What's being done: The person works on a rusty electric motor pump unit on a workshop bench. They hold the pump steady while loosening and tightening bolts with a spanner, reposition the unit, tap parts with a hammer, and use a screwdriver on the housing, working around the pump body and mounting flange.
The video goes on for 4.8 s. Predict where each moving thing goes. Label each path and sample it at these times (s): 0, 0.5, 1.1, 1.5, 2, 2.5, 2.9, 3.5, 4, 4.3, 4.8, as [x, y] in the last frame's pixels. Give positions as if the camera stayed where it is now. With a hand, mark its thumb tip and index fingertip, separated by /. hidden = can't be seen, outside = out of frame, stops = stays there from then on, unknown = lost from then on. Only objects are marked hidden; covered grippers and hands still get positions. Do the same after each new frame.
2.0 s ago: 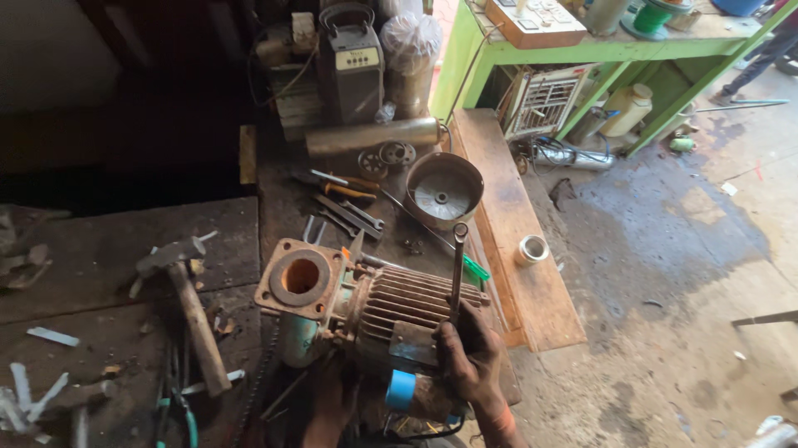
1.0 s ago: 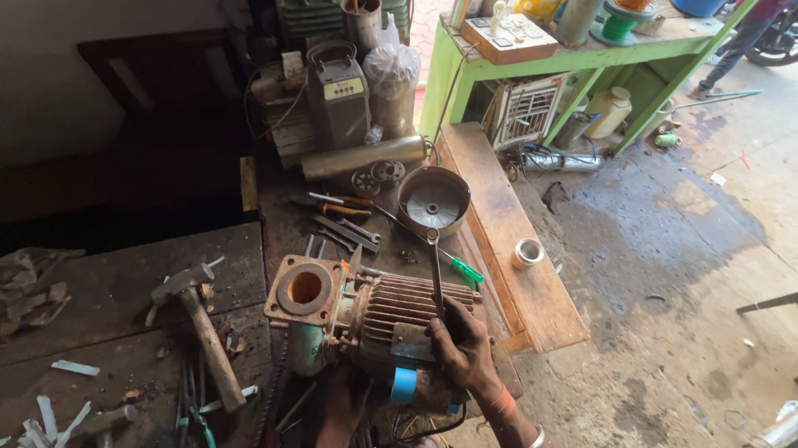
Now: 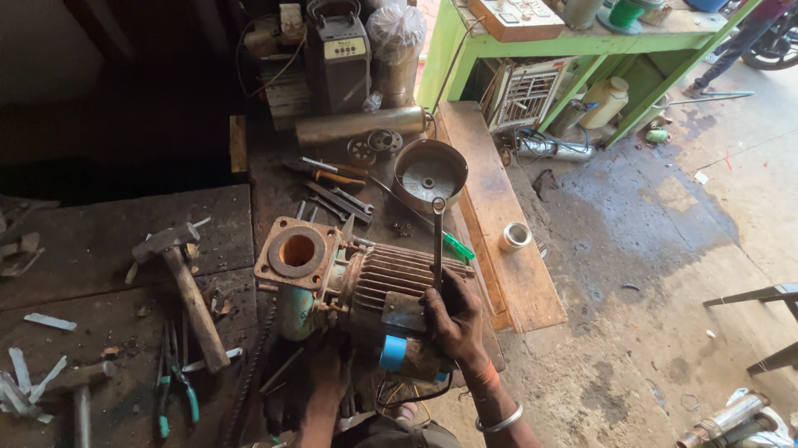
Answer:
left hand: [359, 339]/[348, 317] [355, 341]/[342, 309] [356, 335]/[344, 310] [339, 312]/[335, 310] [350, 326]/[344, 309] [354, 337]/[340, 309] [352, 336]/[340, 312] [340, 324]/[323, 309] [349, 332]/[338, 309] [351, 354]/[350, 326] [340, 328]/[337, 311]

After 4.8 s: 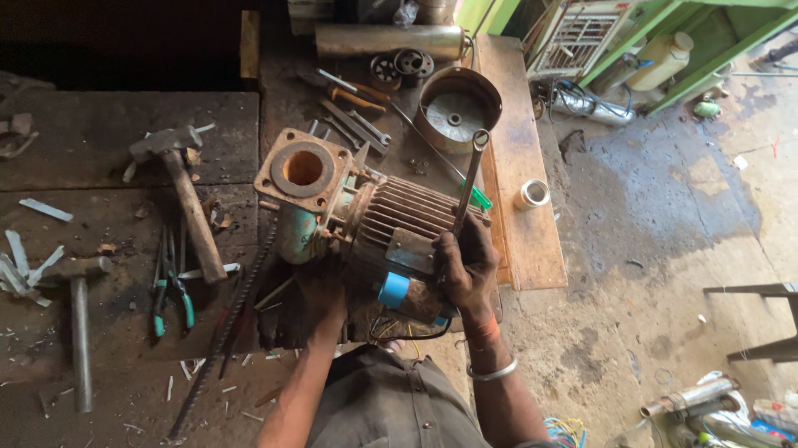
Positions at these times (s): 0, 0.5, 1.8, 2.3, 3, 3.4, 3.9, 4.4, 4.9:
rusty electric motor pump: [370, 224] [370, 223] [380, 234] [396, 252] [410, 244] [397, 248] stops
long ring spanner: [468, 188] [467, 188] [492, 221] [479, 319] [485, 255] [461, 232] [450, 219] [460, 216] [473, 206]
left hand: [341, 258]/[340, 241] [337, 251]/[325, 239] [354, 197]/[297, 162] [378, 204]/[353, 146] [450, 317]/[391, 258] [461, 304]/[382, 272] [447, 287]/[384, 276] [436, 276]/[377, 281] [426, 272]/[387, 283]
right hand: [447, 234]/[456, 206] [448, 236]/[457, 205] [490, 230]/[476, 233] [475, 315]/[457, 301] [493, 269]/[485, 246] [473, 238]/[453, 226] [471, 223]/[444, 223] [481, 218]/[460, 189] [477, 223]/[452, 162]

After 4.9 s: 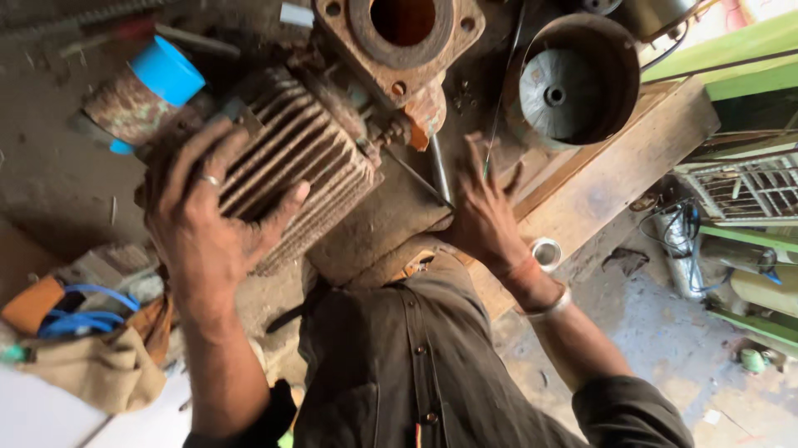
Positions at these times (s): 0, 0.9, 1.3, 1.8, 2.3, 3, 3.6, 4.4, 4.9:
long ring spanner: [426, 187] [429, 185] [438, 189] [438, 189] [438, 189] [418, 175] [422, 168] [425, 176] [424, 186]
short steel pipe: [439, 167] [439, 167] [438, 158] [464, 115] stops
left hand: [298, 185]/[244, 145] [278, 169]/[240, 150] [288, 176]/[247, 149] [277, 169]/[244, 152] [271, 165]/[242, 153] [262, 162]/[237, 152] [254, 161]/[237, 156] [254, 156]/[236, 156] [248, 161]/[234, 157]
right hand: [408, 206]/[464, 120] [422, 206]/[460, 133] [436, 176]/[444, 160] [465, 154]/[482, 140] [488, 192]/[510, 152] [416, 184]/[416, 165] [420, 179]/[411, 162] [425, 190]/[423, 168] [426, 192]/[424, 185]

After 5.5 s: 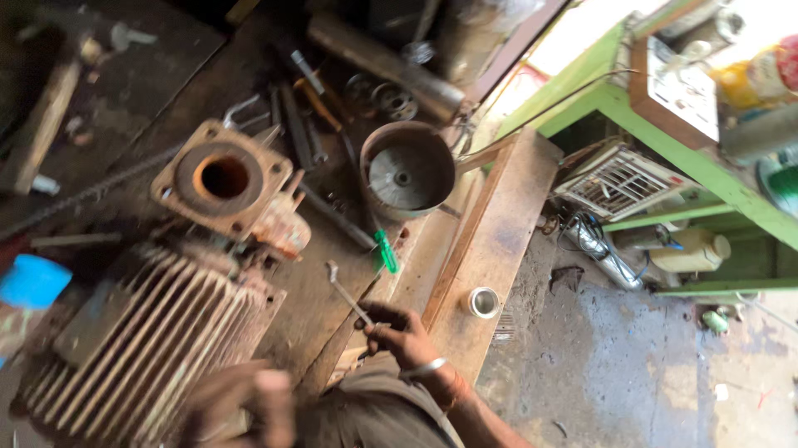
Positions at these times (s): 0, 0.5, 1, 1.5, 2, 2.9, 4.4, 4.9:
rusty electric motor pump: [175, 299] [175, 299] [180, 280] [184, 277] [177, 276] [189, 278] stops
long ring spanner: [357, 306] [298, 368] [130, 363] [129, 378] [142, 374] [362, 294] [329, 289] [338, 283]
left hand: [292, 368]/[273, 359] [258, 344]/[289, 351] [152, 367]/[177, 364] [134, 370]/[164, 359] [136, 378]/[170, 361] [297, 398]/[284, 398] [148, 373]/[90, 373] [146, 371]/[85, 371]
right hand: [368, 328]/[358, 306] [351, 399]/[339, 374] [287, 272]/[281, 279] [267, 274]/[259, 278] [258, 269]/[249, 272] [385, 305]/[383, 295] [349, 308]/[348, 301] [361, 297]/[353, 288]

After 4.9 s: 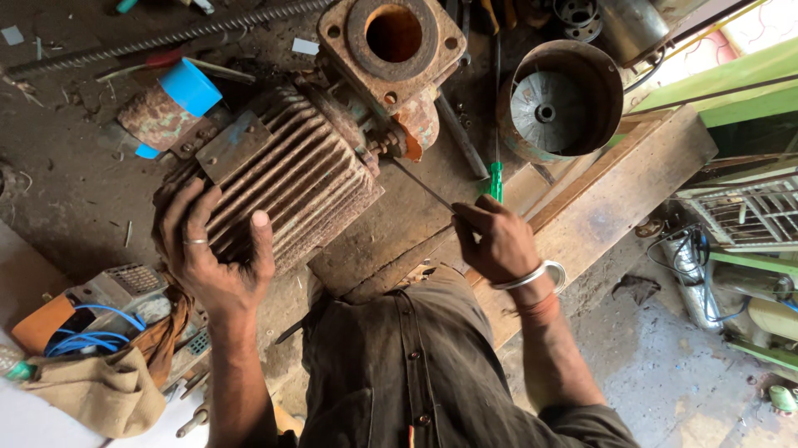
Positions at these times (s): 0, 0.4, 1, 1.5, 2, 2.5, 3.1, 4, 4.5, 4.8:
long ring spanner: [439, 200] [434, 202] [449, 197] [427, 194] [412, 166] [418, 172] [415, 168] [416, 170] stops
right hand: [458, 223]/[452, 211] [454, 222]/[451, 208] [480, 216]/[470, 202] [421, 190]/[427, 181] [376, 165]/[372, 168] [374, 170]/[378, 174] [380, 169]/[389, 177] [383, 166]/[382, 170] stops

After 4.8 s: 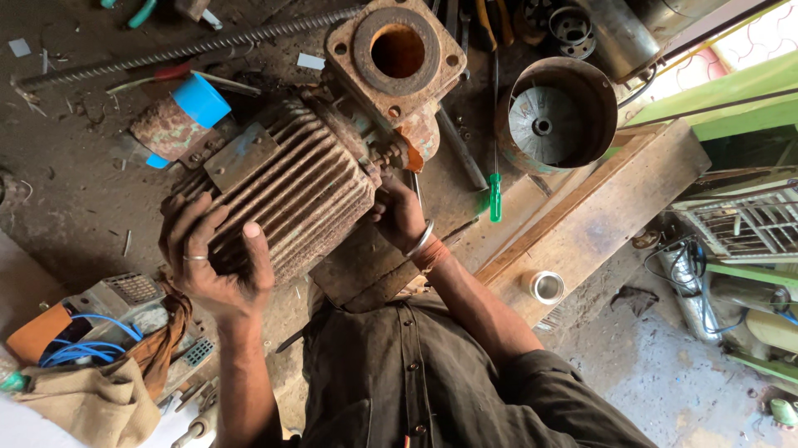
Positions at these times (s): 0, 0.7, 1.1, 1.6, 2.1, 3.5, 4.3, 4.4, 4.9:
left hand: [251, 223]/[223, 208] [249, 224]/[223, 209] [283, 217]/[261, 207] [388, 170]/[372, 147] [386, 167]/[376, 157] stops
right hand: [384, 178]/[383, 183] [387, 174]/[388, 185] [382, 174]/[379, 181] [378, 177]/[363, 179] [377, 178]/[365, 175] [382, 172]/[379, 159] stops

